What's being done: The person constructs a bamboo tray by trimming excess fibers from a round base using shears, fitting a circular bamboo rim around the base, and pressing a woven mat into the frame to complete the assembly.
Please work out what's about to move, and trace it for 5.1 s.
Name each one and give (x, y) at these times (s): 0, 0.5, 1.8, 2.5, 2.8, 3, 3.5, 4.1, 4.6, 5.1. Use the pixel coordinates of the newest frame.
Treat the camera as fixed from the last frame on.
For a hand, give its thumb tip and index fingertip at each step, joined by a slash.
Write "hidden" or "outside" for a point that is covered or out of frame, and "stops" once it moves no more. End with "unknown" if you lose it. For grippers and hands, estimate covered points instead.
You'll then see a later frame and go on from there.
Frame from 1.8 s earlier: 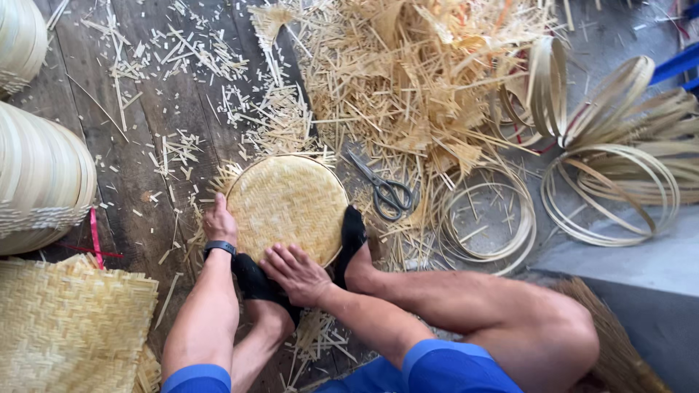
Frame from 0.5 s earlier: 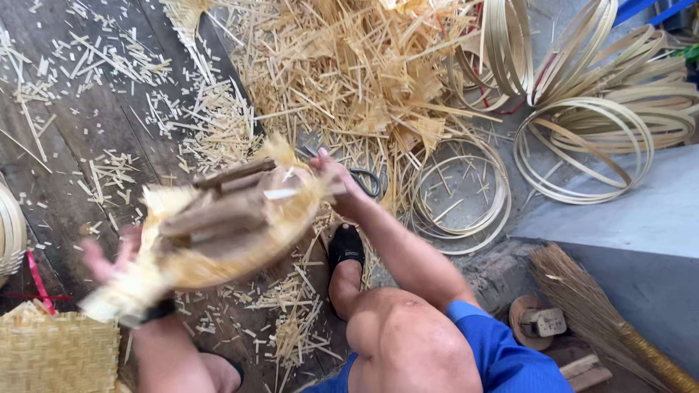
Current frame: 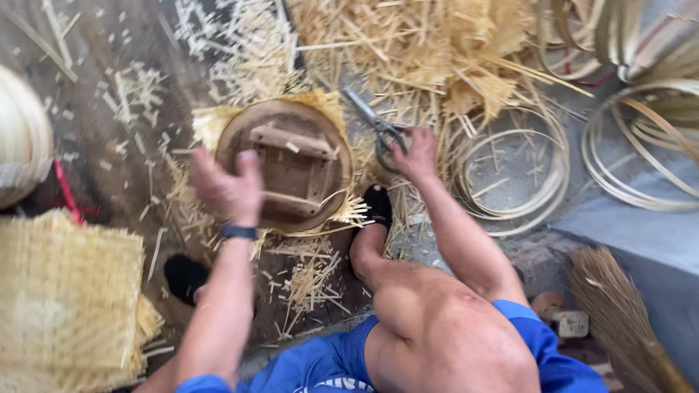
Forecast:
round wooden mold: (284, 164) (281, 172) (281, 176) (287, 178) stops
round woven bamboo tray: (282, 164) (279, 172) (281, 176) (287, 178) stops
metal shears: (379, 127) (401, 156) (370, 144) (351, 136) (357, 135) (360, 134) (368, 137) (355, 133) (351, 134) (344, 131)
left hand: (248, 155)/(196, 147) (327, 176)/(290, 138) (324, 195)/(313, 152) (314, 214)/(329, 176) (335, 187)/(290, 161) (329, 192)/(291, 157) (321, 218)/(306, 170) (304, 234)/(316, 184) (338, 192)/(294, 153) (328, 211)/(311, 160)
right hand: (394, 146)/(407, 131) (399, 184)/(416, 174) (378, 151)/(395, 144) (367, 146)/(380, 125) (365, 151)/(384, 125) (370, 144)/(381, 129) (395, 138)/(394, 134) (362, 146)/(377, 123) (357, 147)/(371, 125) (355, 141)/(370, 125)

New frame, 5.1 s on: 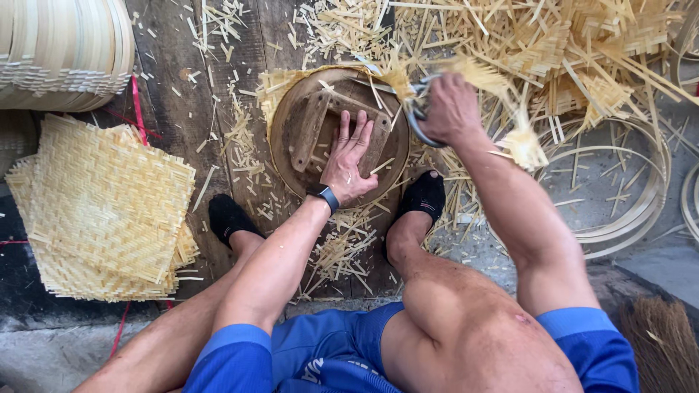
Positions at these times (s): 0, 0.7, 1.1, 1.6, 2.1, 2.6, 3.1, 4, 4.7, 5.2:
metal shears: (413, 93) (435, 107) (422, 98) (439, 103) (438, 100) (434, 100) (433, 80) (541, 208) (524, 87) (480, 112)
left hand: (374, 177)/(371, 119) (375, 172)/(360, 124) (382, 169)/(352, 121) (368, 189)/(363, 134) (349, 203)/(367, 147) (349, 205)/(368, 148) (333, 207)/(363, 154) (346, 196)/(368, 156) (352, 146)/(351, 134) (367, 68)/(352, 66)
right hand: (421, 108)/(442, 92) (447, 128)/(463, 107) (433, 114)/(458, 113) (459, 112)/(467, 107) (457, 110)/(464, 108) (443, 115)/(462, 111) (444, 97)/(464, 97) (554, 230)/(567, 223) (526, 104)/(540, 99) (391, 125)/(397, 122)

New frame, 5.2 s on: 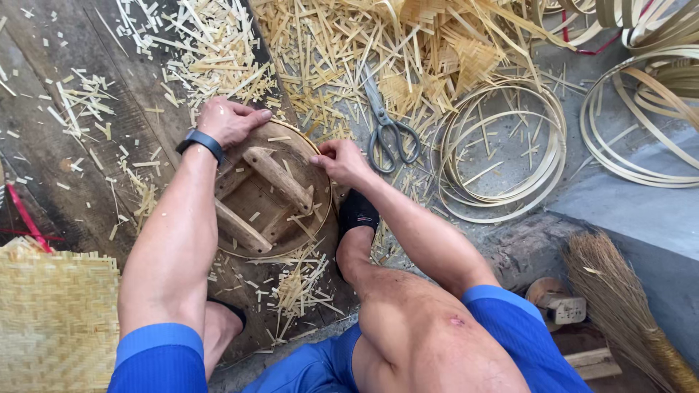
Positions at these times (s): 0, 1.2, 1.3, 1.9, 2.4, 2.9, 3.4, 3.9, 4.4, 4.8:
round wooden mold: (262, 188) (257, 194) (255, 197) (247, 185) (251, 186) (231, 202) (305, 228) (278, 204) (211, 196) (206, 202)
round woven bamboo tray: (262, 188) (260, 192) (258, 194) (254, 178) (256, 180) (208, 188) (231, 173) hidden hidden hidden
square woven bamboo mat: (49, 322) (49, 322) (49, 322) (49, 322) (49, 322) (49, 322) (49, 322) (49, 322) (23, 322) (8, 306)
left hand: (268, 115)/(255, 115) (203, 179)/(199, 180) (202, 182)/(197, 183) (241, 232)/(246, 232) (264, 233)/(261, 235) (228, 254)/(209, 230) (237, 229)/(240, 222) (254, 171)/(274, 174) (143, 290)/(63, 273) (116, 285)/(98, 286)
right hand: (311, 160)/(317, 154) (330, 180)/(331, 173) (330, 180)/(333, 173) (331, 171)/(331, 172) (334, 172)/(336, 171) (274, 191)/(275, 163) (405, 167)/(389, 152) (355, 166)/(322, 154) (325, 151)/(315, 157) (328, 151)/(319, 164)

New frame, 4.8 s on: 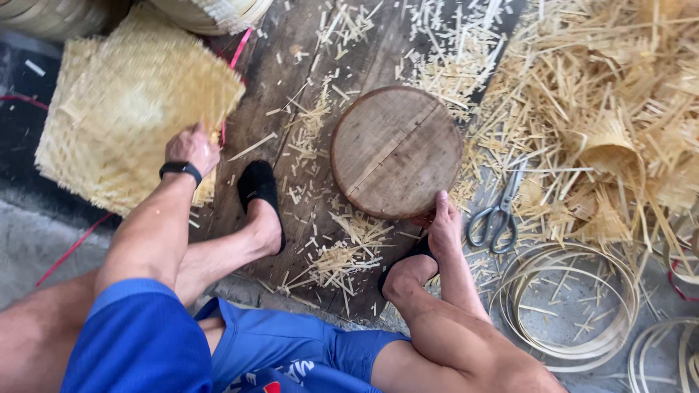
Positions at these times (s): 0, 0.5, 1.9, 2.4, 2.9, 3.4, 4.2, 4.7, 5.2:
round wooden mold: (396, 153) (369, 152) (369, 152) hidden hidden hidden hidden hidden hidden
square woven bamboo mat: (151, 93) hidden (396, 155) (389, 158) (384, 156) (394, 163) stops
thin bamboo hoop: hidden hidden hidden hidden hidden hidden (474, 160) (430, 129) (389, 162)
right hand: (443, 194)/(424, 198) (475, 198)/(462, 196) (374, 204)/(385, 172) (378, 197)/(392, 165) (522, 253)/(545, 255) (492, 315)/(495, 313) (638, 168)/(612, 172) (522, 163)/(534, 142) (452, 181)/(459, 172)

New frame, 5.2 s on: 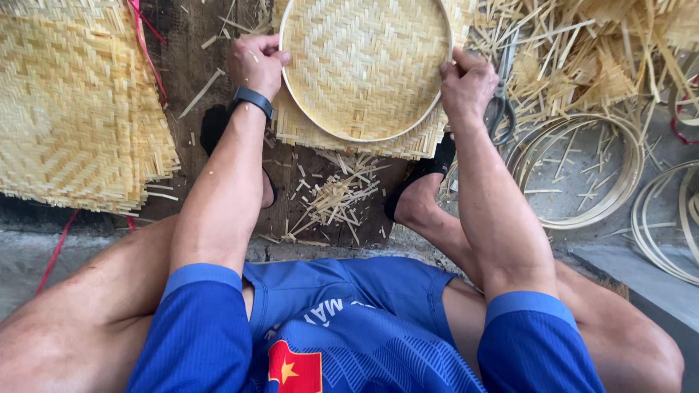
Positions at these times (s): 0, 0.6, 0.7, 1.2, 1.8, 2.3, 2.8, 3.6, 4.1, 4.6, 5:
square woven bamboo mat: (366, 60) (366, 60) (366, 60) (366, 60) (376, 47) (381, 62) (369, 79) (370, 81) (365, 87) stops
thin bamboo hoop: (366, 57) (374, 59) (386, 48) (400, 43) (386, 67) (376, 79) (363, 90) stops
left hand: (286, 54)/(282, 38) (291, 54)/(285, 39) (296, 54)/(288, 43) (310, 50)/(301, 43) outside outside outside/(366, 4) outside outside/(361, 8) (303, 0)/(304, 53) outside/(308, 43)
right hand: (445, 66)/(453, 53) (446, 68)/(452, 62) (451, 68)/(458, 63) (462, 68)/(465, 65) (329, 150)/(336, 102) (327, 147)/(335, 107) outside (445, 4)/(460, 25) (434, 2)/(429, 27) outside/(365, 4) outside

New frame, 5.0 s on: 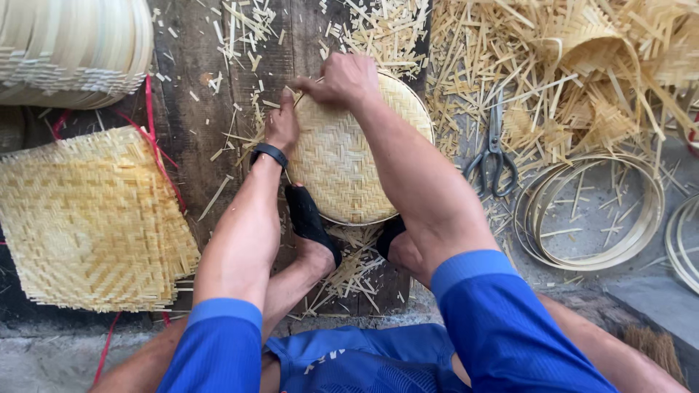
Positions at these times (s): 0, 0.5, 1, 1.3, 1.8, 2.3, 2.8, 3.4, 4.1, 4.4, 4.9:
round wooden mold: hidden hidden hidden (315, 142) (351, 162) (362, 157) (363, 165) (370, 170) stops
metal shears: (494, 150) (494, 150) (494, 150) (494, 150) (477, 153) (472, 159) (471, 161) (439, 138) (457, 153) (451, 142) (456, 145)
square woven bamboo mat: (355, 148) (356, 131) (331, 149) (316, 164) (347, 159) (358, 153) (363, 160) (369, 167) stops
thin bamboo hoop: (357, 147) (356, 132) (330, 150) hidden hidden hidden hidden hidden (367, 166) stops
left hand: (282, 89)/(298, 121) (243, 119)/(253, 133) (248, 129)/(270, 125) (194, 140)/(230, 118) (317, 145)/(276, 130) (404, 150)/(359, 114) (395, 201)/(403, 153) (388, 218)/(416, 174) (412, 200)/(380, 155) (400, 210)/(395, 164) (377, 220)/(401, 179)
right hand: (298, 79)/(333, 74) (551, 168)/(565, 156) (414, 132)/(401, 140) (468, 128)/(431, 136) (451, 164)/(463, 157) (464, 191)/(480, 179) (464, 182)/(483, 167) (449, 155)/(477, 148) (460, 166)/(480, 161) (458, 159)/(477, 147) (473, 153)/(484, 155)

